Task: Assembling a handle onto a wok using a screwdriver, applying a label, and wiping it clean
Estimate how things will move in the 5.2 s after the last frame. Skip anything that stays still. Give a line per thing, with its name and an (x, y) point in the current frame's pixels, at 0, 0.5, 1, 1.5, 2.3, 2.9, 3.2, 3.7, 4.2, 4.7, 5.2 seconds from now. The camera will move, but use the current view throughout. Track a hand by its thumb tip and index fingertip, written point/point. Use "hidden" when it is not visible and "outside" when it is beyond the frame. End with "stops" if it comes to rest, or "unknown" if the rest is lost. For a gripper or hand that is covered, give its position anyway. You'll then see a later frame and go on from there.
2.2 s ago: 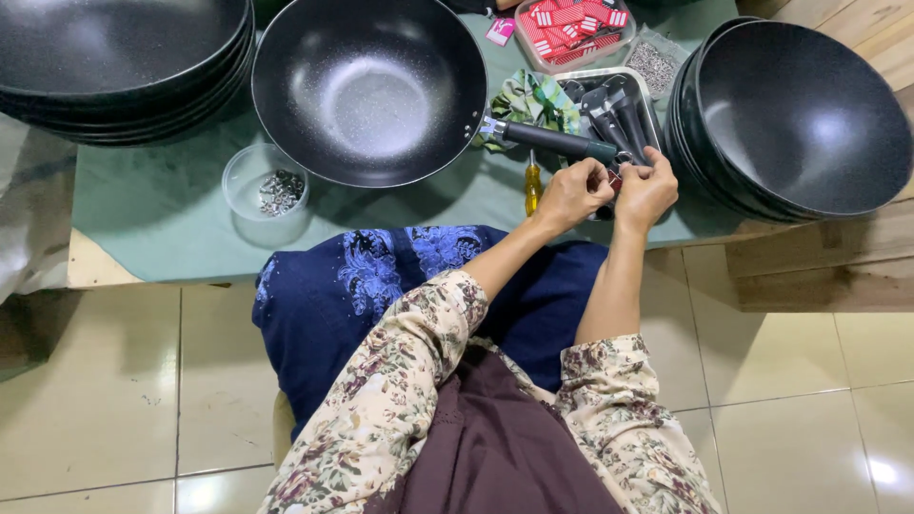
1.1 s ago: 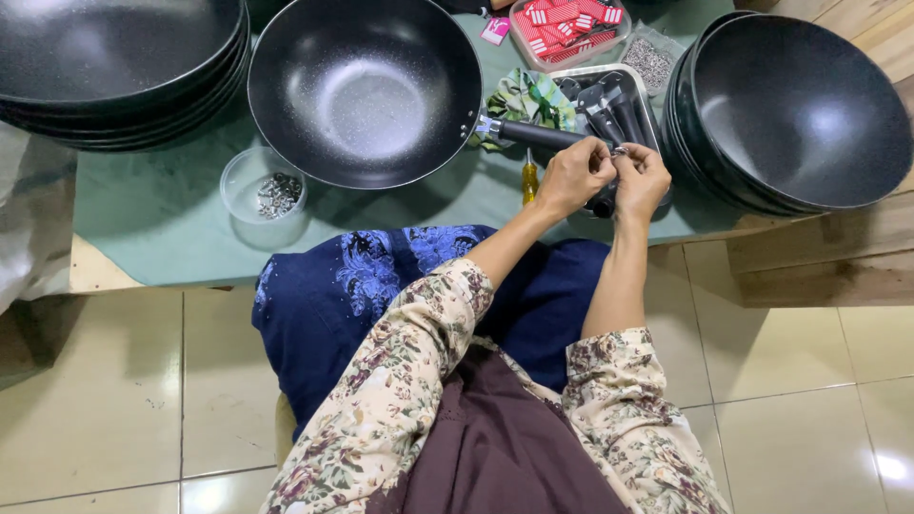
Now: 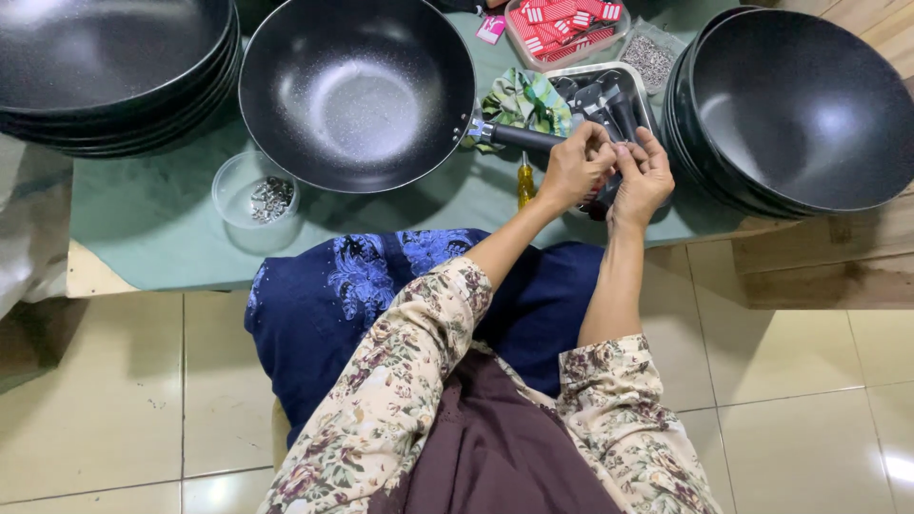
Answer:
red label tag: (596, 188) (592, 192) (595, 194) (594, 193) (582, 197) (592, 190) (594, 191) (595, 193) (588, 194) (585, 193) (578, 197)
left hand: (610, 150)/(610, 148) (609, 140)/(609, 137) (608, 146)/(608, 144) (605, 147)/(606, 145) (613, 147)/(617, 141) (608, 145)/(615, 126) (612, 149)/(624, 129) (614, 155)/(626, 146) (614, 151)/(616, 150) (609, 151)/(607, 148) (609, 153)/(607, 152)
right hand: (618, 146)/(642, 129) (617, 147)/(646, 125) (619, 144)/(644, 125) (614, 146)/(629, 130) (618, 146)/(626, 135) (613, 145)/(635, 125) (615, 147)/(640, 125) (624, 151)/(650, 132) (620, 149)/(635, 139) (616, 153)/(626, 142) (614, 152)/(619, 141)

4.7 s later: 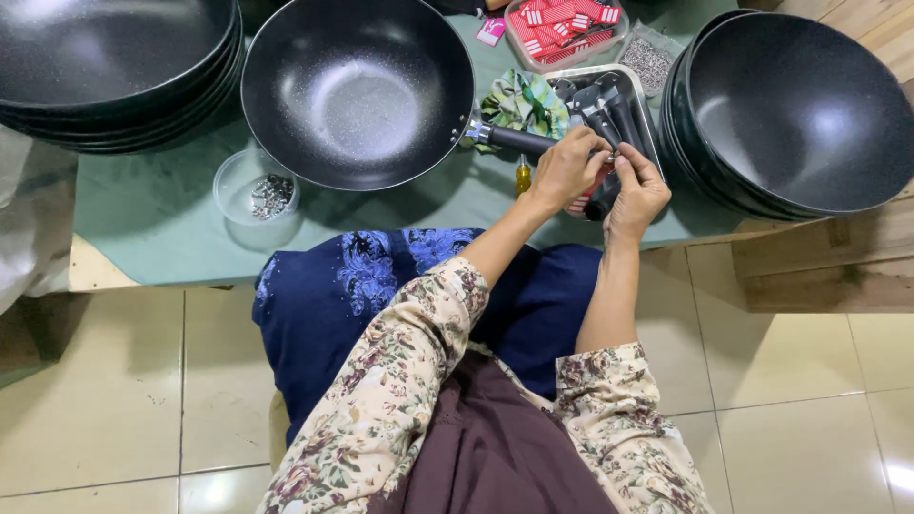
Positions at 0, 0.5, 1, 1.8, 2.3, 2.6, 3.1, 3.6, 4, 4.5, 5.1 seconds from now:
red label tag: (586, 196) (577, 200) (576, 201) (575, 202) (572, 203) (576, 203) (574, 201) (568, 200) (561, 192) stops
green patterned cloth: (523, 106) (523, 106) (523, 106) (523, 106) (523, 106) (523, 106) (523, 106) (523, 106) (523, 106) (522, 99) (443, 113)
left hand: (609, 154)/(608, 151) (609, 155)/(607, 154) (607, 156)/(605, 155) (607, 152)/(603, 154) (608, 153)/(602, 154) (607, 153)/(604, 154) (607, 148)/(607, 148) (534, 149)/(539, 147) (503, 170)/(503, 155) (469, 156)/(473, 145) (455, 124)/(450, 85)
right hand: (616, 155)/(626, 144) (614, 155)/(619, 143) (613, 155)/(625, 139) (612, 156)/(621, 138) (611, 155)/(619, 131) (614, 156)/(630, 127) (621, 155)/(641, 129) (609, 155)/(598, 145) (542, 111)/(541, 107) (550, 81)/(546, 75) (399, 144)/(388, 125)

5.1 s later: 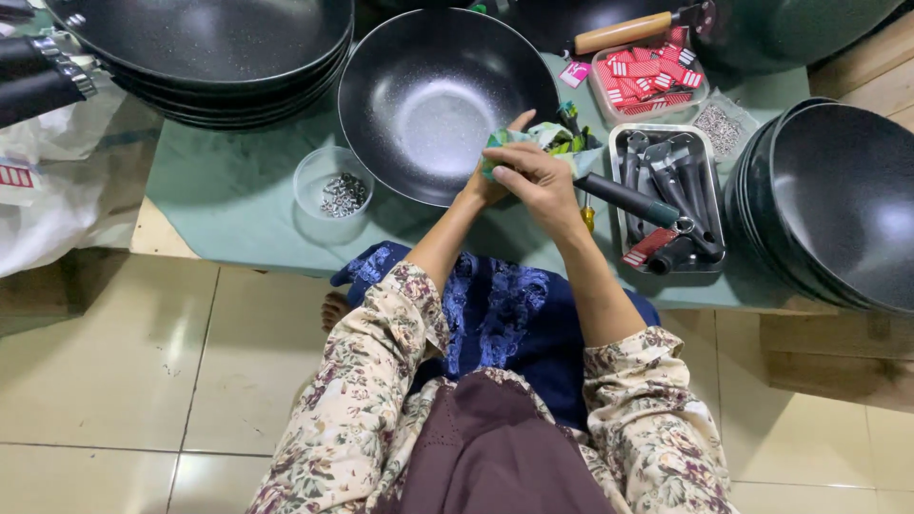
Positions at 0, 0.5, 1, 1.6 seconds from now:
green patterned cloth: (543, 147) (541, 139) (518, 135) (560, 131)
left hand: (535, 155)/(535, 117) (543, 170)/(543, 165) (521, 125)/(529, 124) (525, 119)/(514, 98)
right hand: (494, 168)/(489, 149) (553, 140)/(550, 104) (565, 162)/(569, 132) (596, 141)/(589, 108)

